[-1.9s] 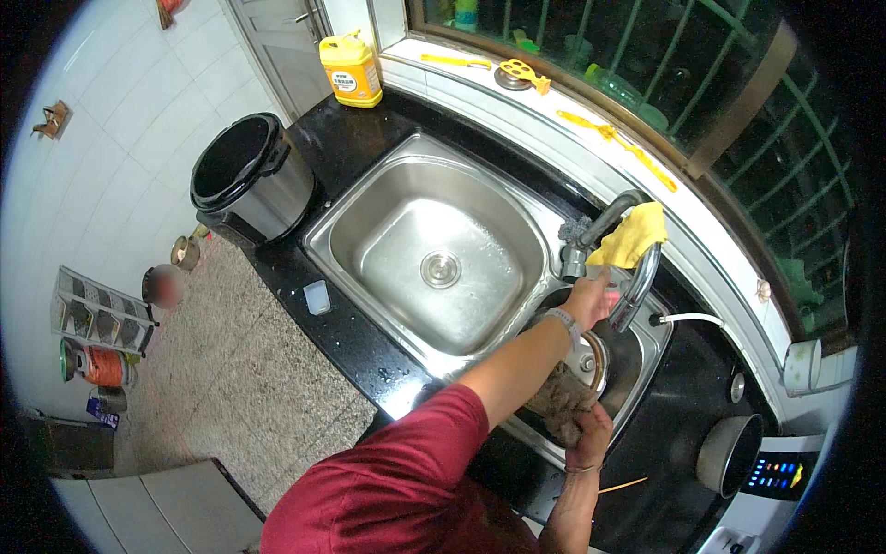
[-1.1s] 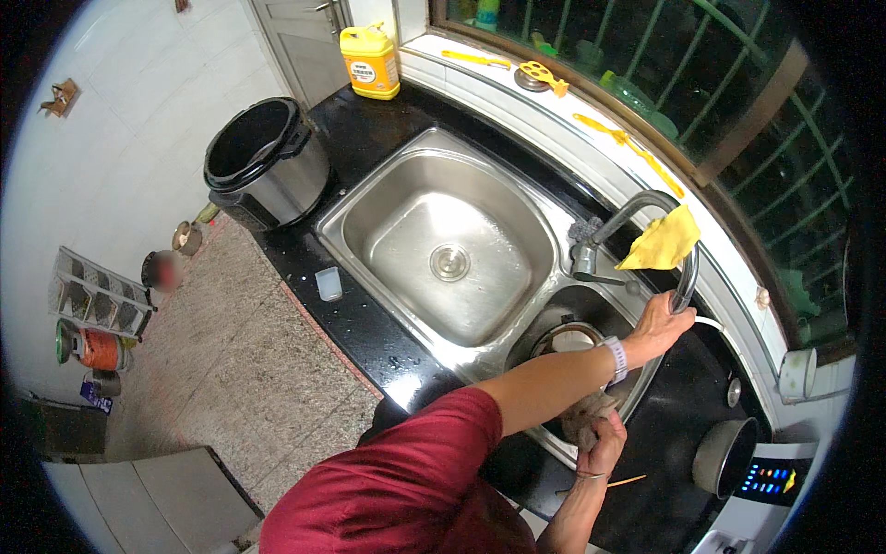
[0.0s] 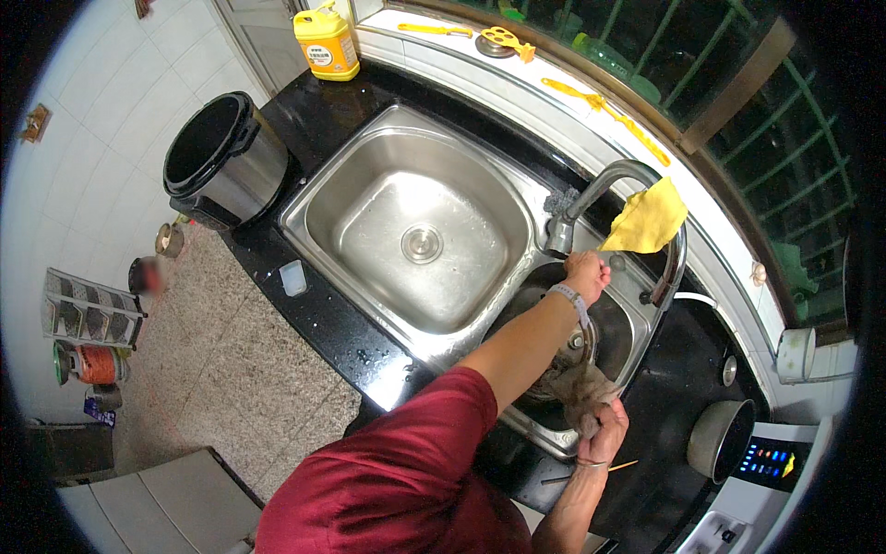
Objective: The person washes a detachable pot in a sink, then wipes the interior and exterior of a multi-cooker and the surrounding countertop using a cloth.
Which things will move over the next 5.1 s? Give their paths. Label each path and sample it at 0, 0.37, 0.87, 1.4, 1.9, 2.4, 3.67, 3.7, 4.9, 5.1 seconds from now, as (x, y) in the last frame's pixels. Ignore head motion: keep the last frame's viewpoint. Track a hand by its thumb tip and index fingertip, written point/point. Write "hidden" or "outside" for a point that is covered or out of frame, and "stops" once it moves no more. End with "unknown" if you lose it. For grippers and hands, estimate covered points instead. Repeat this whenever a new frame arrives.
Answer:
pale beige cleaning cloth: (587, 393) (592, 366) (577, 359) (558, 351) (558, 351) (558, 351) (558, 351) (558, 351) (509, 369) (404, 341)
left hand: (597, 253)/(597, 253) (586, 259)/(590, 271) (608, 290)/(617, 302) (616, 322)/(625, 328) (599, 298)/(610, 309) (575, 262)/(585, 277) (612, 263)/(613, 260) (612, 267)/(612, 262) (471, 354)/(484, 344) (355, 332)/(366, 321)
right hand: (597, 405)/(600, 382) (602, 379)/(602, 361) (588, 332)/(600, 314) (624, 315)/(618, 304) (596, 327)/(604, 304) (596, 326)/(594, 319) (635, 329)/(616, 345) (636, 330)/(616, 346) (547, 386)/(550, 381) (453, 342)/(456, 340)

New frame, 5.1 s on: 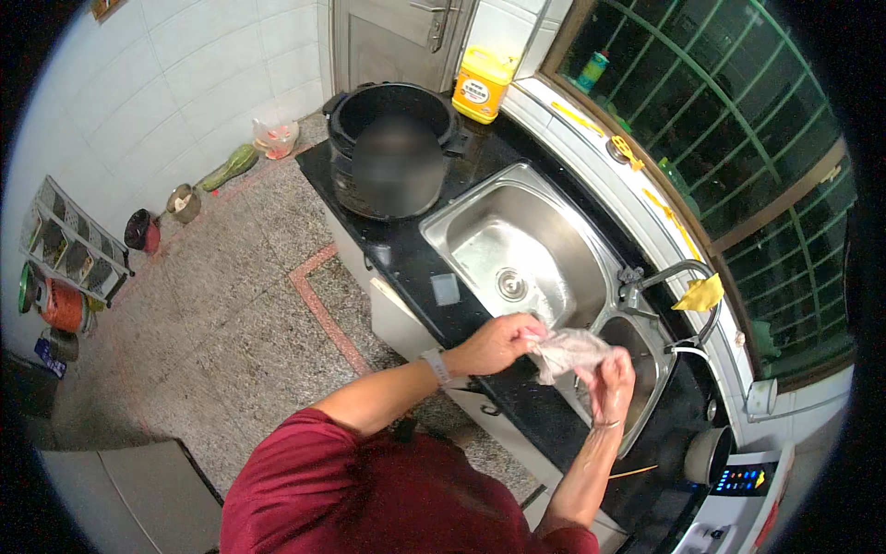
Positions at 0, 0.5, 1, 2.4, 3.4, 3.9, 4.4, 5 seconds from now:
black and steel multi-cooker: (392, 150) (392, 150) (392, 150) (394, 137) (394, 133) (386, 129) (393, 136) (396, 139)
pale beige cleaning cloth: (568, 353) (448, 243) (378, 182) (420, 187) (426, 162) (440, 168) (437, 175) (440, 179)
left hand: (532, 343)/(542, 335) (324, 290)/(329, 285) (295, 161)/(316, 127) (343, 157)/(357, 139) (372, 165)/(375, 138) (371, 157)/(373, 131) (359, 166)/(361, 138) (391, 167)/(394, 140)
right hand: (601, 356)/(598, 356) (470, 232)/(469, 232) (335, 189)/(330, 170) (392, 190)/(403, 184) (405, 146)/(422, 145) (425, 148)/(432, 146) (428, 148)/(427, 149) (432, 173)/(430, 176)

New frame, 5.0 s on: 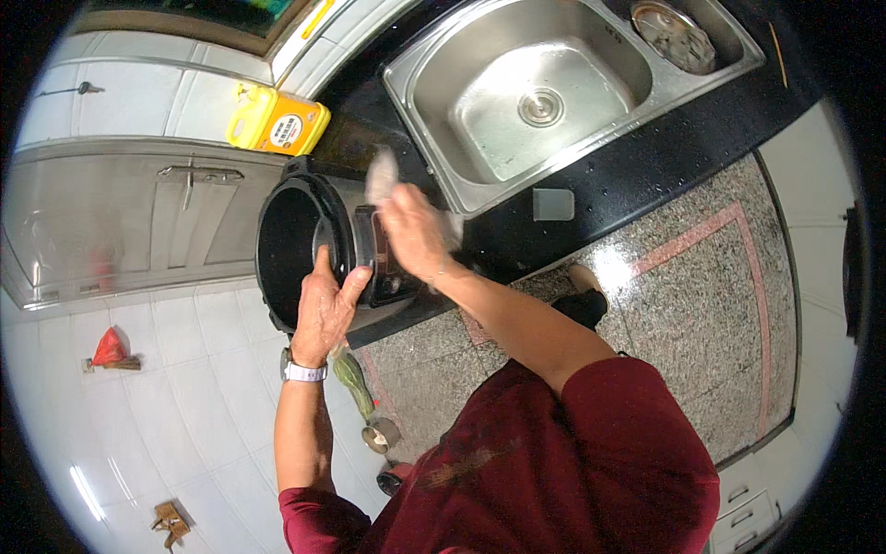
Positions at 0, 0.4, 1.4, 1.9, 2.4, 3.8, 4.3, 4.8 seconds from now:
black and steel multi-cooker: (335, 252) (326, 250) (336, 243) (324, 235) (320, 242) (318, 273) (312, 259) (317, 269)
pale beige cleaning cloth: (395, 194) (398, 251) (399, 195) (397, 197) (329, 169) (355, 356) (309, 285) (365, 281)
left hand: (372, 267)/(336, 253) (329, 257)/(339, 274) (362, 287)/(355, 294) (359, 286)/(354, 293) (364, 282)/(357, 297) (366, 347)/(338, 347) (297, 297)/(298, 294) (362, 272)/(342, 276)
right hand: (385, 206)/(389, 206) (365, 318)/(364, 303) (360, 204)/(375, 197) (367, 168)/(363, 174) (333, 170)/(337, 185) (390, 298)/(357, 279) (371, 289)/(351, 267) (357, 294)/(343, 269)

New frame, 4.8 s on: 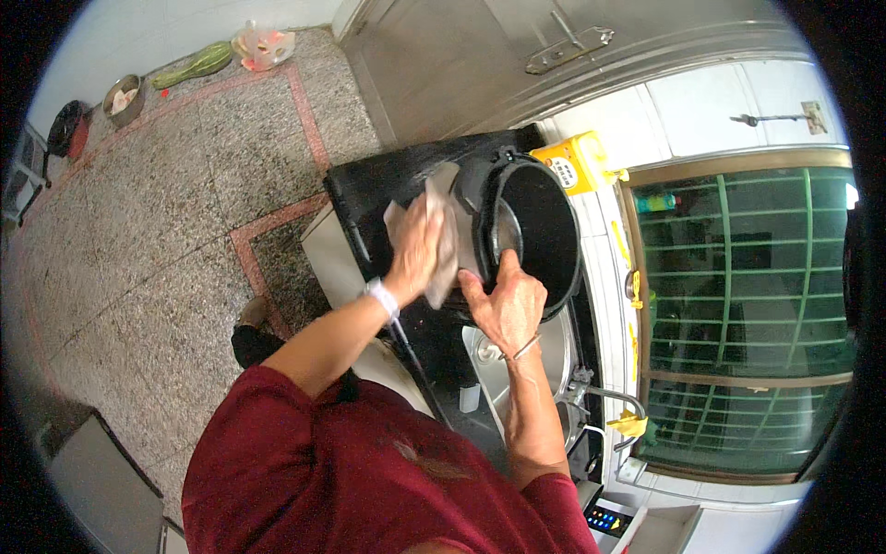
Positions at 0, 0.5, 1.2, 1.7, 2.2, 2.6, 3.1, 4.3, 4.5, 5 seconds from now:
black and steel multi-cooker: (501, 238) (490, 237) (489, 251) (485, 244) (484, 246) (483, 241) (493, 237) (485, 253) (482, 245) (486, 233)
pale beige cleaning cloth: (432, 233) (414, 218) (423, 240) (408, 241) (425, 185) (449, 164) (412, 210) (482, 182) (532, 200) (465, 206)
left hand: (446, 239)/(441, 204) (437, 221)/(434, 190) (447, 243)/(438, 207) (438, 270)/(432, 231) (435, 200)/(443, 189) (478, 171)/(484, 183) (436, 237)/(445, 203) (504, 188)/(507, 198) (521, 195)/(510, 213) (524, 186)/(521, 204)
right hand: (467, 276)/(502, 279) (474, 271)/(501, 280) (472, 288)/(503, 295) (467, 297)/(496, 283) (474, 289)/(494, 280) (467, 306)/(493, 282) (447, 265)/(496, 232) (460, 306)/(484, 258) (456, 300)/(482, 255) (451, 301)/(473, 255)

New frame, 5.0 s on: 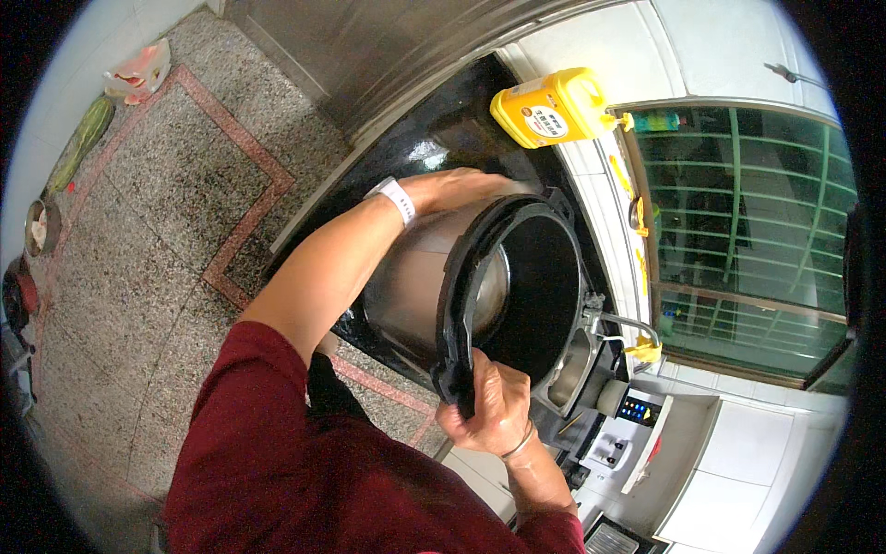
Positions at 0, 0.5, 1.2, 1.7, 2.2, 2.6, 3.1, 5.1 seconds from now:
black and steel multi-cooker: (473, 291) (499, 306) (568, 360) (498, 283) (494, 281) (486, 288) (482, 284) (480, 273)
pale beige cleaning cloth: (435, 225) (356, 263) (471, 393) (488, 171) (538, 303) (563, 251) (511, 374) (536, 393)
left hand: (507, 191)/(505, 203) (358, 283)/(359, 261) (413, 443)/(427, 375) (429, 273)/(421, 193) (423, 269)/(425, 186) (426, 264)/(432, 188) (441, 259)/(439, 182) (460, 247)/(436, 168)
right hand: (455, 395)/(467, 349) (444, 388)/(467, 336) (451, 441)/(480, 447) (443, 175)/(445, 157) (549, 304)/(549, 297) (577, 259)/(574, 236) (496, 399)/(502, 393) (508, 407)/(518, 402)

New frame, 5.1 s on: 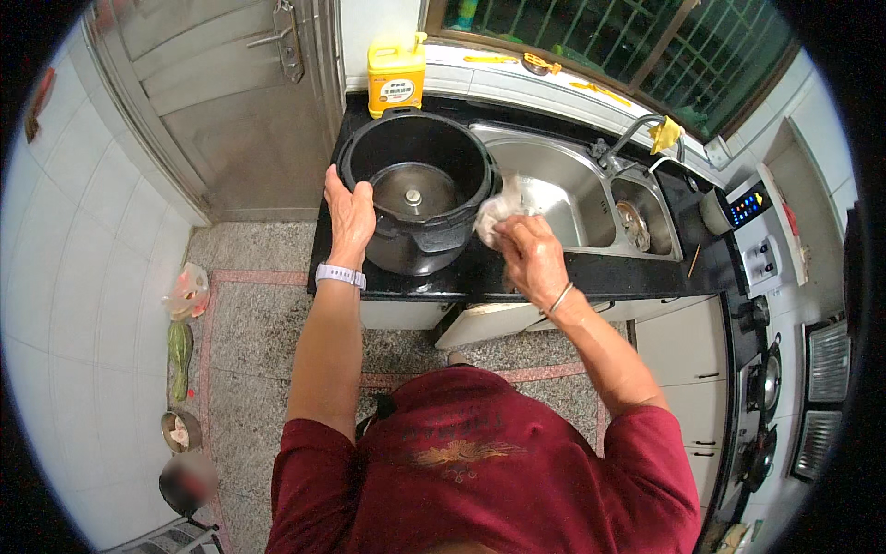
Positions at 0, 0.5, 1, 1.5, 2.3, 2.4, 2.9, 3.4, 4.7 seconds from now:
black and steel multi-cooker: (415, 191) (412, 187) (407, 184) (407, 189) (427, 189) (433, 187) (473, 185) (481, 191) (369, 194)
pale beige cleaning cloth: (500, 212) (455, 225) (395, 233) (522, 196) (438, 289) (447, 285) (479, 255) (465, 132) (369, 199)
left hand: (361, 183)/(330, 168) (357, 184)/(328, 169) (352, 186)/(326, 169) (348, 185)/(325, 165) (459, 212)/(439, 179) (469, 216)/(453, 188) (461, 228)/(456, 209) (418, 207)/(399, 185) (263, 186)/(261, 196)
right hand: (497, 241)/(493, 229) (403, 259)/(399, 243) (409, 271)/(399, 255) (524, 191)/(522, 186) (437, 299)/(432, 290) (453, 294)/(449, 284) (491, 256)/(487, 247) (469, 177)/(464, 151) (399, 267)/(392, 245)

